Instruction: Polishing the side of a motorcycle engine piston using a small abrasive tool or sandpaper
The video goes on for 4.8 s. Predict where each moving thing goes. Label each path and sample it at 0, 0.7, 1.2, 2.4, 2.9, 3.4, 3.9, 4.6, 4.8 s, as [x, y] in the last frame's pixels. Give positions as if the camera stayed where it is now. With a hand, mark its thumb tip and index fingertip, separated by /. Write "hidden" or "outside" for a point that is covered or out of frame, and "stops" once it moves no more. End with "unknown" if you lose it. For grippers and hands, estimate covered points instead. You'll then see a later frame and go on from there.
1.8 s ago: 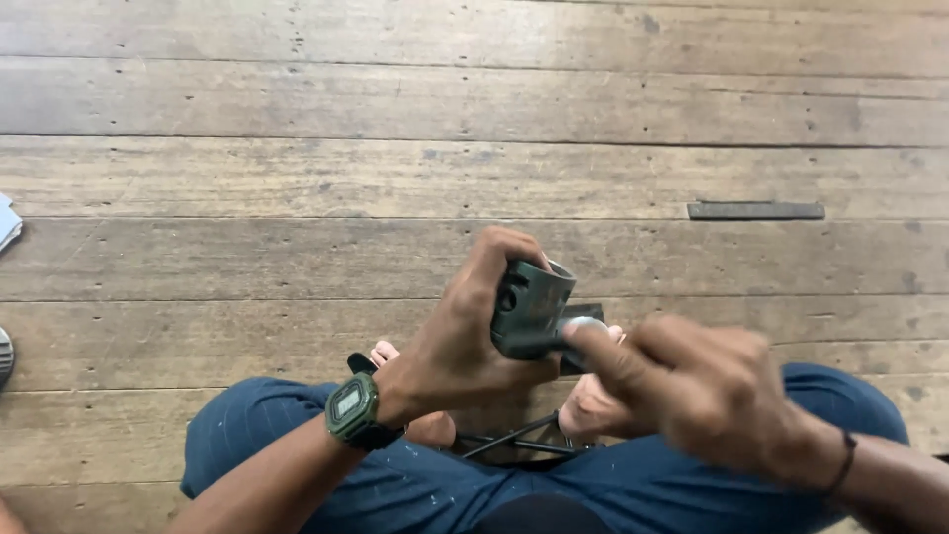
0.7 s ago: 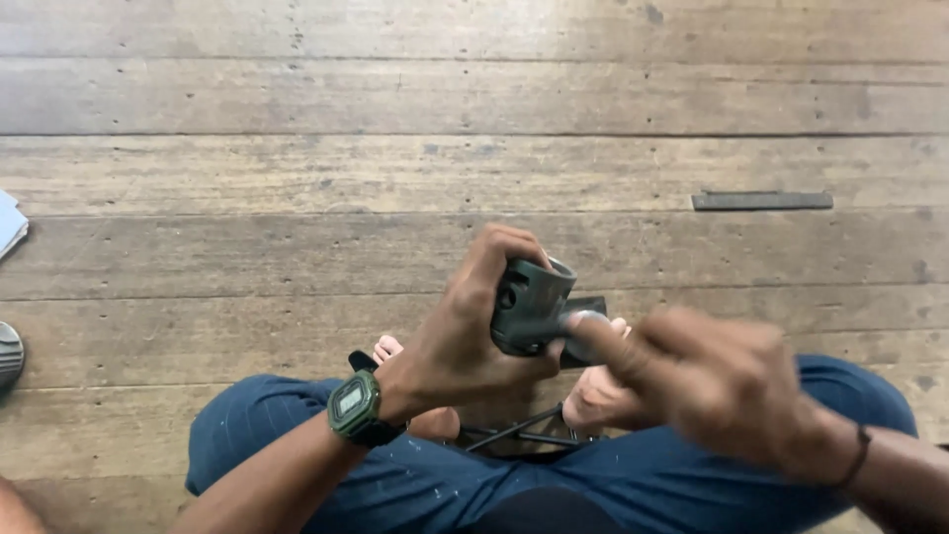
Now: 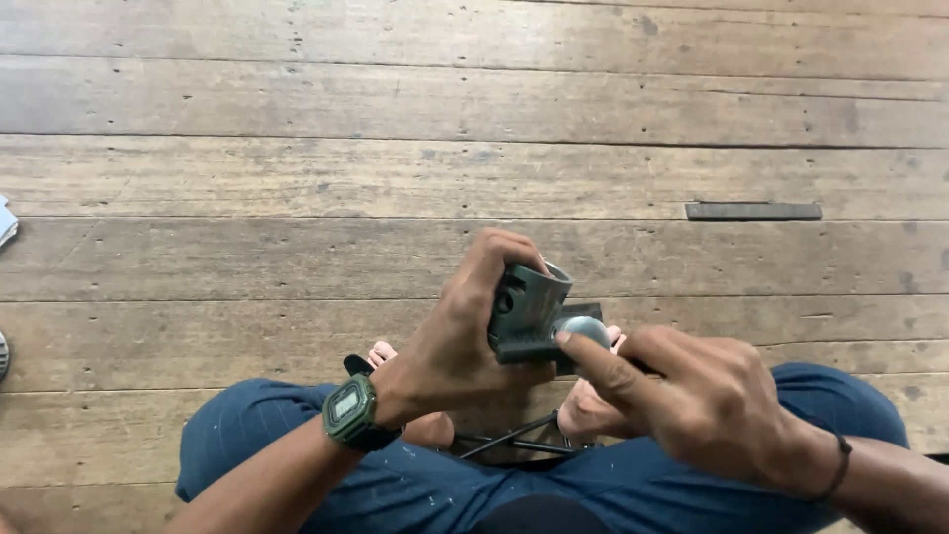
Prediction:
gray metal engine piston: [528, 310] [526, 313] [525, 309] [525, 310] [512, 315] [455, 337] [414, 342] stops
black-handled wire brush: [593, 350] [577, 312] [582, 308] [598, 306] [589, 313] [543, 344] [503, 347] [490, 359] [490, 400]
left hand: [551, 364]/[541, 270] [552, 355]/[538, 273] [553, 352]/[537, 267] [559, 359]/[535, 266] [545, 361]/[519, 269] [492, 385]/[467, 294] [454, 385]/[426, 299] [449, 401]/[421, 309] [449, 412]/[424, 309]
right hand: [579, 391]/[572, 342] [565, 426]/[590, 305] [559, 419]/[595, 296] [614, 321]/[607, 289] [603, 338]/[598, 298] [525, 420]/[542, 329] [503, 388]/[497, 338] [487, 413]/[473, 361] [493, 412]/[458, 384]

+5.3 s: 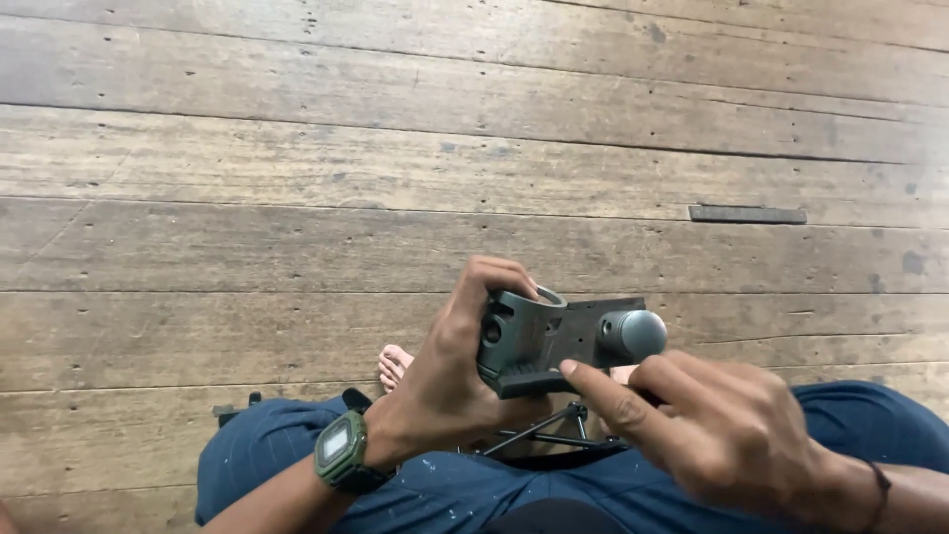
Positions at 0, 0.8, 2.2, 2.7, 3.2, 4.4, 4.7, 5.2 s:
gray metal engine piston: [520, 337] [513, 331] [578, 367] [577, 363] [582, 361] [649, 372] [659, 361] [661, 363]
black-handled wire brush: [608, 384] [587, 362] [697, 343] [698, 343] [701, 348] [779, 377] [781, 371] [793, 374]
left hand: [557, 395]/[532, 298] [552, 387]/[522, 288] [607, 420]/[589, 326] [600, 414]/[587, 324] [620, 410]/[595, 324] [688, 417]/[664, 331] [696, 409]/[672, 323] [700, 417]/[674, 327]
right hand: [609, 390]/[572, 369] [590, 394]/[571, 355] [607, 394]/[645, 358] [608, 390]/[647, 358] [621, 381]/[657, 360] [694, 384]/[700, 346] [700, 376]/[710, 343] [708, 371]/[717, 347]

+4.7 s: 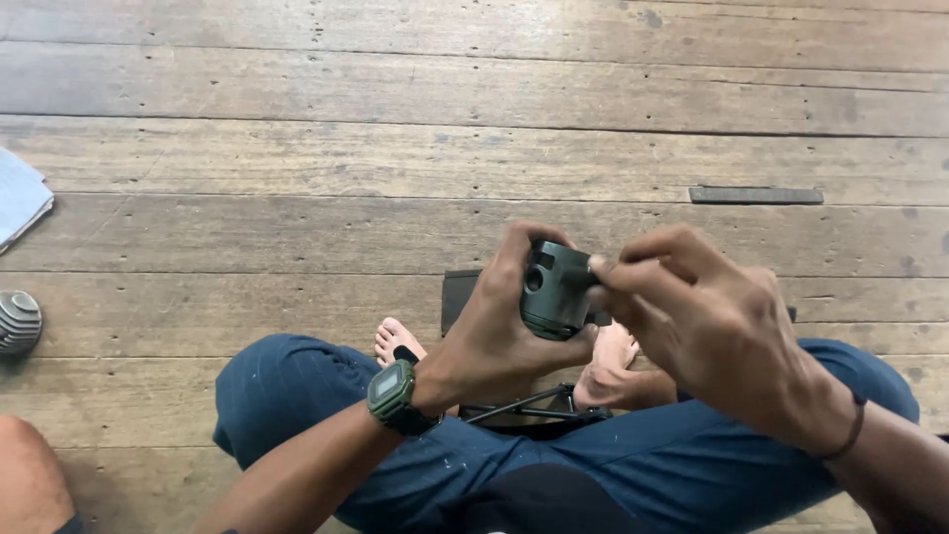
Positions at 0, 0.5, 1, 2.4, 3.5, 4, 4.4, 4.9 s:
gray metal engine piston: [558, 289] [562, 292] [556, 298] [564, 265] [558, 265] [559, 270] [560, 271] [555, 262]
black-handled wire brush: [670, 294] [681, 296] [671, 306] [676, 283] [643, 300] [641, 304] [662, 272] [671, 235]
left hand: [592, 334]/[570, 253] [598, 344]/[574, 257] [587, 345]/[561, 263] [598, 306]/[572, 231] [600, 308]/[567, 229] [597, 316]/[569, 233] [581, 314]/[565, 232] [590, 299]/[562, 229]
right hand: [598, 303]/[605, 270] [605, 298]/[612, 274] [572, 383]/[594, 293] [601, 308]/[602, 277] [580, 334]/[584, 290] [571, 354]/[574, 295] [590, 288]/[596, 256] [598, 276]/[604, 237]

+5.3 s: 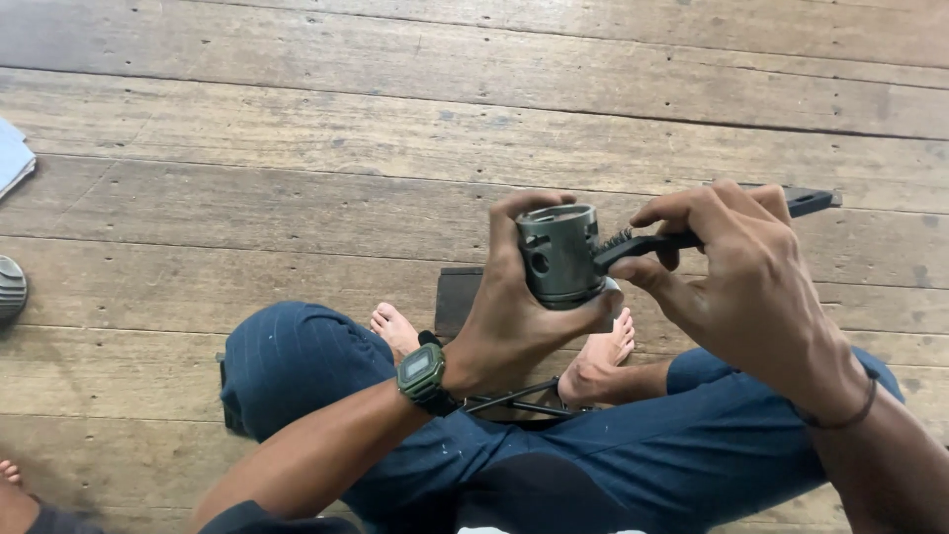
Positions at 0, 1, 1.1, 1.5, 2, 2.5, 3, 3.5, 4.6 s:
gray metal engine piston: [560, 255] [547, 265] [553, 265] [563, 275] [550, 263] [538, 237] [551, 224] stops
black-handled wire brush: [709, 233] [684, 236] [691, 234] [699, 235] [711, 191] [668, 211] [694, 196] [721, 166] [672, 209]
left hand: [619, 305]/[560, 205] [504, 222]/[549, 193] [516, 227]/[550, 202] [534, 237]/[554, 219] [527, 242]/[544, 202] [524, 227]/[535, 183] [539, 214]/[551, 171] [539, 217]/[551, 174] [538, 214]/[545, 177]
right hand: [616, 277]/[645, 221] [610, 303]/[634, 249] [611, 300]/[637, 248] [627, 237]/[667, 270] [604, 200]/[646, 217] [590, 214]/[620, 252] [595, 215]/[624, 244] [617, 169]/[666, 213] [577, 224]/[617, 256]

